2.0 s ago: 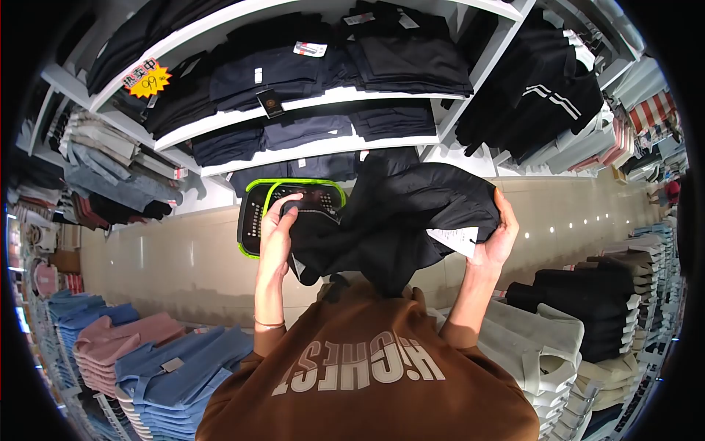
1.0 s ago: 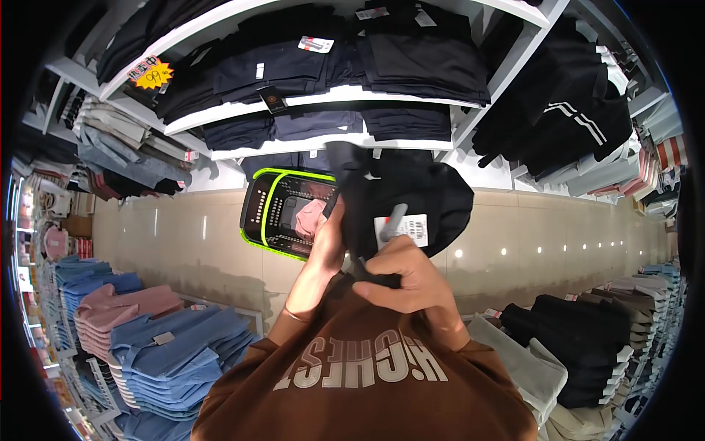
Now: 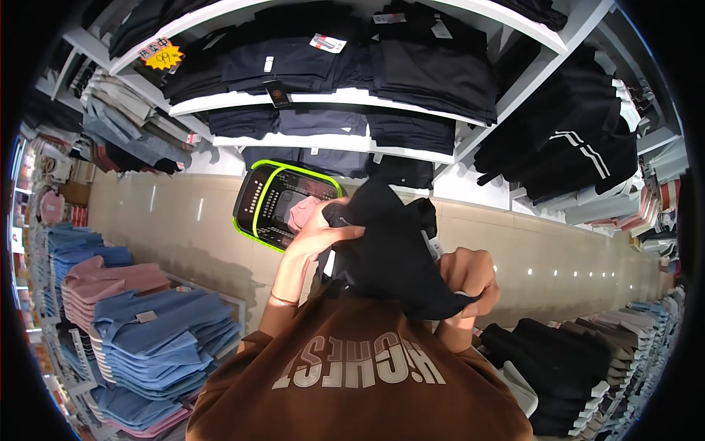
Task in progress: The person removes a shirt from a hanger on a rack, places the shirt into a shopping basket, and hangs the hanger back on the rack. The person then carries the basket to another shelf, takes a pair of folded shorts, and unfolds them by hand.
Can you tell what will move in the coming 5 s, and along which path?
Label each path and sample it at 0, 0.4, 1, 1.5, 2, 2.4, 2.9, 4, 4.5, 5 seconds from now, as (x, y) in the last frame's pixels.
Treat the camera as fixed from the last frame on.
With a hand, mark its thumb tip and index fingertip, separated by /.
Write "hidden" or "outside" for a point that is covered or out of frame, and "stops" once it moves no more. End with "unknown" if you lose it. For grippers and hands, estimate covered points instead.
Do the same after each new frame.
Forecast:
black shorts: (391, 251) (401, 230) (362, 226) (351, 209) (339, 222) (339, 221) (364, 204) (367, 200) (326, 212) (349, 199)
left hand: (361, 231)/(361, 207) (362, 201)/(361, 195) (362, 216)/(366, 201) (330, 190)/(324, 173) (309, 184)/(322, 171) (320, 179)/(334, 169) (359, 208)/(364, 197) (345, 182)/(345, 161) (290, 180)/(309, 183) (301, 198)/(308, 165)
right hand: (468, 314)/(469, 302) (454, 256)/(460, 243) (378, 216)/(375, 205) (380, 177)/(369, 181) (327, 210)/(330, 186) (334, 207)/(331, 199) (378, 188)/(376, 179) (392, 178)/(395, 165) (357, 185)/(351, 170) (412, 142)/(416, 126)

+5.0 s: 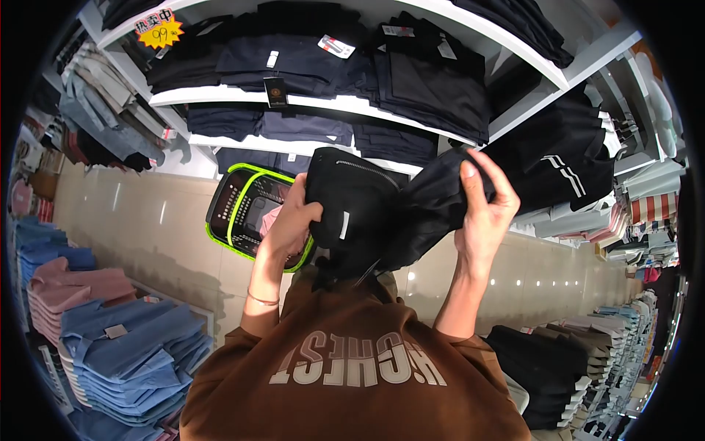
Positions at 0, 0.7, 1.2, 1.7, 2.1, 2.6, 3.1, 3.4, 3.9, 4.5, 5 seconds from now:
black shorts: (386, 215) (450, 165) (447, 154) (476, 143) (477, 154) (486, 184) (483, 192) (495, 208) (505, 225) (486, 201) (471, 197)
left hand: (321, 209)/(327, 174) (346, 195)/(360, 196) (370, 258)/(377, 229) (393, 186)/(391, 186) (414, 210)/(410, 194) (356, 186)/(355, 181) (347, 149)/(367, 149) (383, 178)/(399, 185) (401, 234)/(400, 231) (378, 158)/(394, 152) (464, 138)/(481, 123)
right hand: (465, 165)/(469, 150) (568, 90)/(574, 78) (572, 69)/(575, 60) (623, 95)/(629, 90) (629, 117)/(631, 114) (622, 192)/(625, 187) (614, 219)/(617, 213) (613, 225)/(616, 218) (617, 242)/(620, 238) (577, 232)/(580, 229) (510, 227)/(511, 221)

